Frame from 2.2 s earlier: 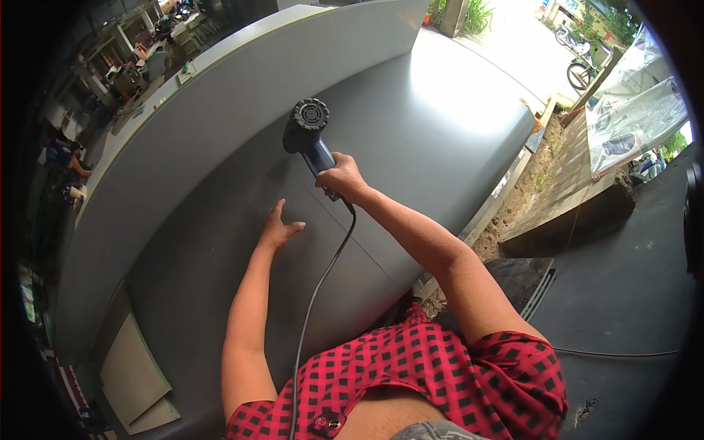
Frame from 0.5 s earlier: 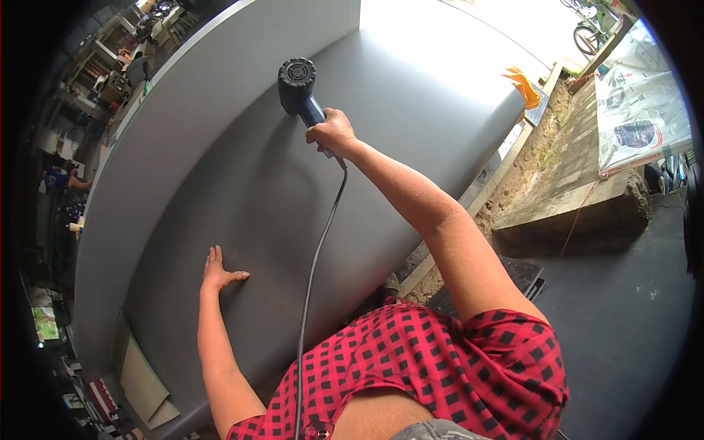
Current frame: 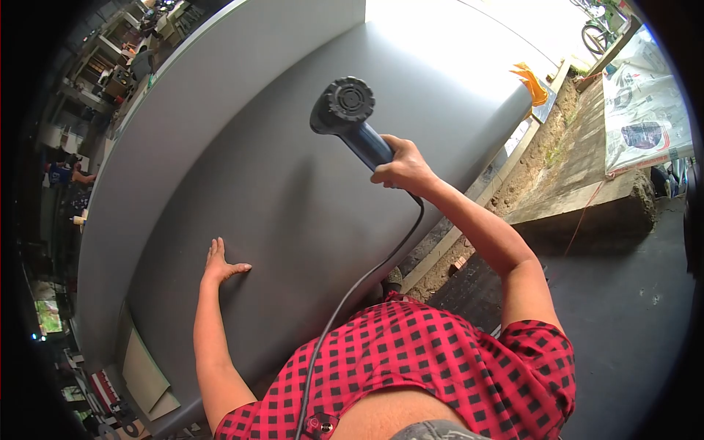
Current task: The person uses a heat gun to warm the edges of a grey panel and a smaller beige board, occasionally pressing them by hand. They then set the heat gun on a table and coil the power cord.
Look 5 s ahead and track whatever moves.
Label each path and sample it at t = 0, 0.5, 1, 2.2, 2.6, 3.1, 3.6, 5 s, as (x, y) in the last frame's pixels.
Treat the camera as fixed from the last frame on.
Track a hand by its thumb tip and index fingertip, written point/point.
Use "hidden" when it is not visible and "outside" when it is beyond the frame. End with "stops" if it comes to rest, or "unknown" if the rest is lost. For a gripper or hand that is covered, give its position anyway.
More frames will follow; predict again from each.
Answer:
blue corded heat gun: (352, 122) (381, 153) (382, 157) (471, 209) (484, 192) (536, 127) (549, 94) (476, 22)
right hand: (375, 175)/(372, 149) (399, 212)/(398, 180) (397, 214)/(398, 182) (460, 268)/(466, 247) (483, 247)/(488, 219) (535, 172)/(535, 157) (543, 123)/(544, 118) (479, 46)/(481, 44)

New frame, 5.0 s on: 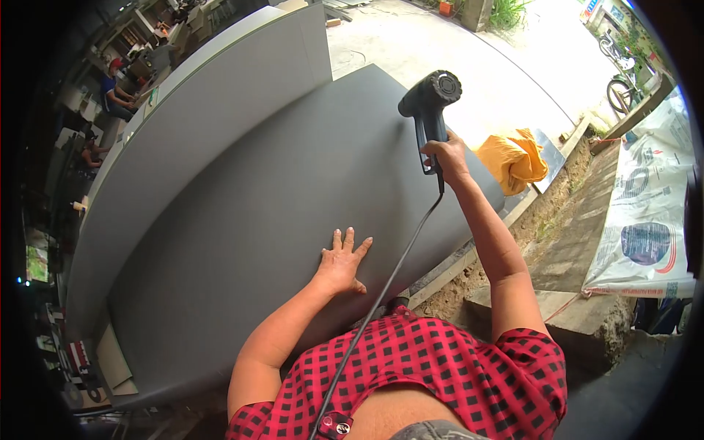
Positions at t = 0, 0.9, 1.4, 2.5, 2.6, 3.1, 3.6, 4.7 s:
blue corded heat gun: (430, 109) (394, 82) (308, 124) (415, 216) (428, 222) (464, 207) (495, 184) (561, 102)
right hand: (425, 146)/(431, 141) (394, 118)/(400, 114) (324, 164)/(328, 153) (412, 277)/(418, 244) (421, 282)/(429, 250) (471, 262)/(469, 236) (513, 232)/(506, 201) (570, 133)/(563, 120)

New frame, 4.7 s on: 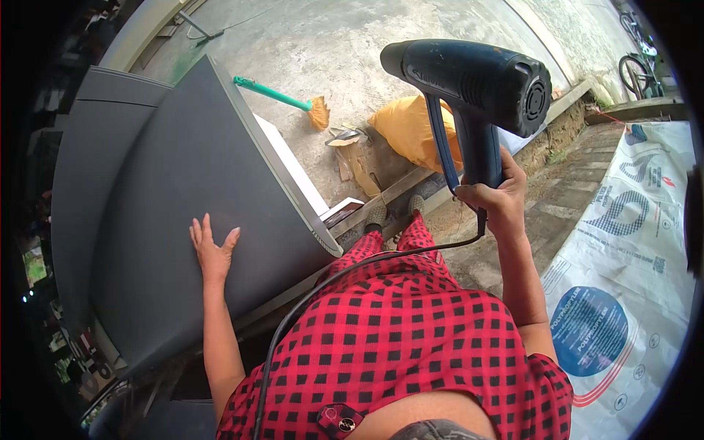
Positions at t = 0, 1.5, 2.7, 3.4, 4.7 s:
blue corded heat gun: (473, 104) (321, 10) outside outside (132, 9)
left hand: (239, 231)/(204, 215) (286, 181)/(235, 184) outside outside outside
right hand: (464, 191)/(467, 146) (349, 36)/(343, 30) outside outside outside/(150, 0)

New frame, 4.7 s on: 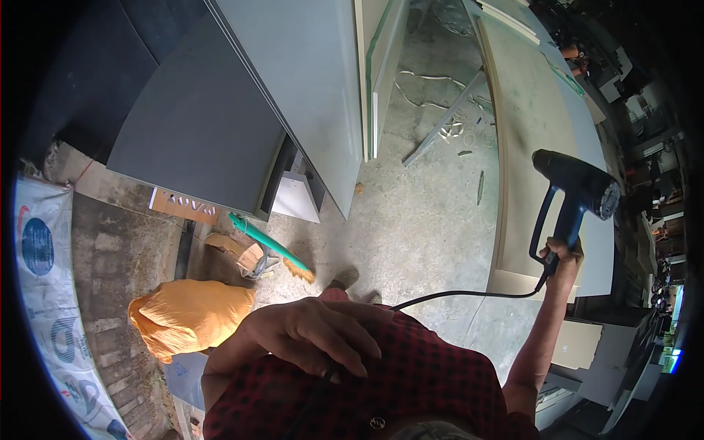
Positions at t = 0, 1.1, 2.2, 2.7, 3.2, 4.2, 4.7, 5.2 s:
blue corded heat gun: (575, 195) (534, 424) outside outside outside outside hidden hidden
left hand: (324, 374)/(360, 373) (454, 370)/(479, 366) outside unknown
right hand: (554, 242)/(557, 235) (494, 438)/(510, 426) outside outside outside outside outside outside/(607, 438)

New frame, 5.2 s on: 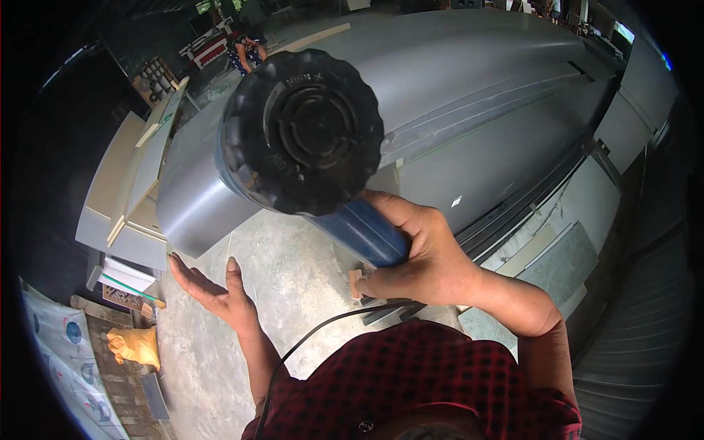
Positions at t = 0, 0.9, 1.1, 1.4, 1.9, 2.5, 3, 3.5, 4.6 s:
blue corded heat gun: (311, 157) (553, 87) (554, 89) (551, 93) (540, 91) (542, 90) (623, 222) (661, 253) (639, 98)
left hand: (230, 261)/(171, 259) (367, 265)/(329, 229) (367, 268)/(331, 233) (357, 265)/(324, 232) (357, 260)/(325, 221) (538, 149)/(532, 144) (649, 197)/(643, 193) (678, 236)/(675, 230) (645, 122)/(643, 124)
right hand: (363, 282)/(338, 207) (544, 182)/(545, 138) (546, 178)/(545, 140) (542, 180)/(543, 142) (527, 178)/(528, 142) (523, 164)/(528, 140) (629, 202)/(632, 193) (666, 238)/(668, 229) (637, 125)/(635, 117)

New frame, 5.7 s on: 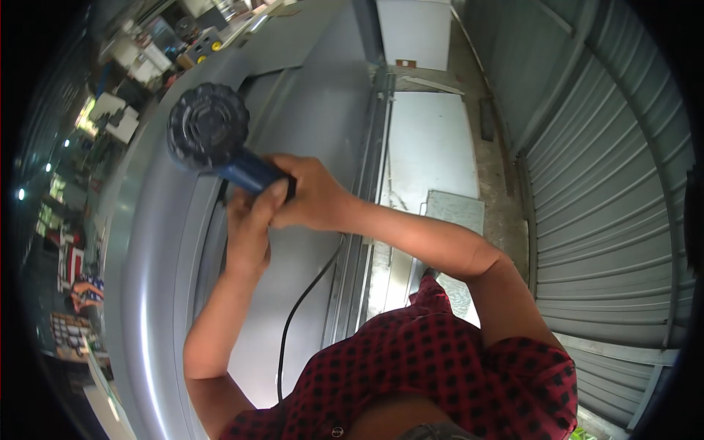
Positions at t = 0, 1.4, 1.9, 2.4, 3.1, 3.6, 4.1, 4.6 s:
blue corded heat gun: (220, 145) (339, 8) (263, 29) (264, 33) (249, 67) (195, 168) (175, 405) outside
left hand: (274, 186)/(274, 174) (345, 131)/(335, 116) (324, 152)/(302, 146) (351, 147)/(315, 147) (439, 78)/(403, 64) (525, 227)/(477, 230) outside outside
right hand: (273, 216)/(260, 177) (358, 39)/(348, 28) (288, 52)/(280, 48) (286, 55)/(279, 52) (300, 83)/(287, 85) (272, 163)/(247, 171) (239, 387)/(223, 387) outside

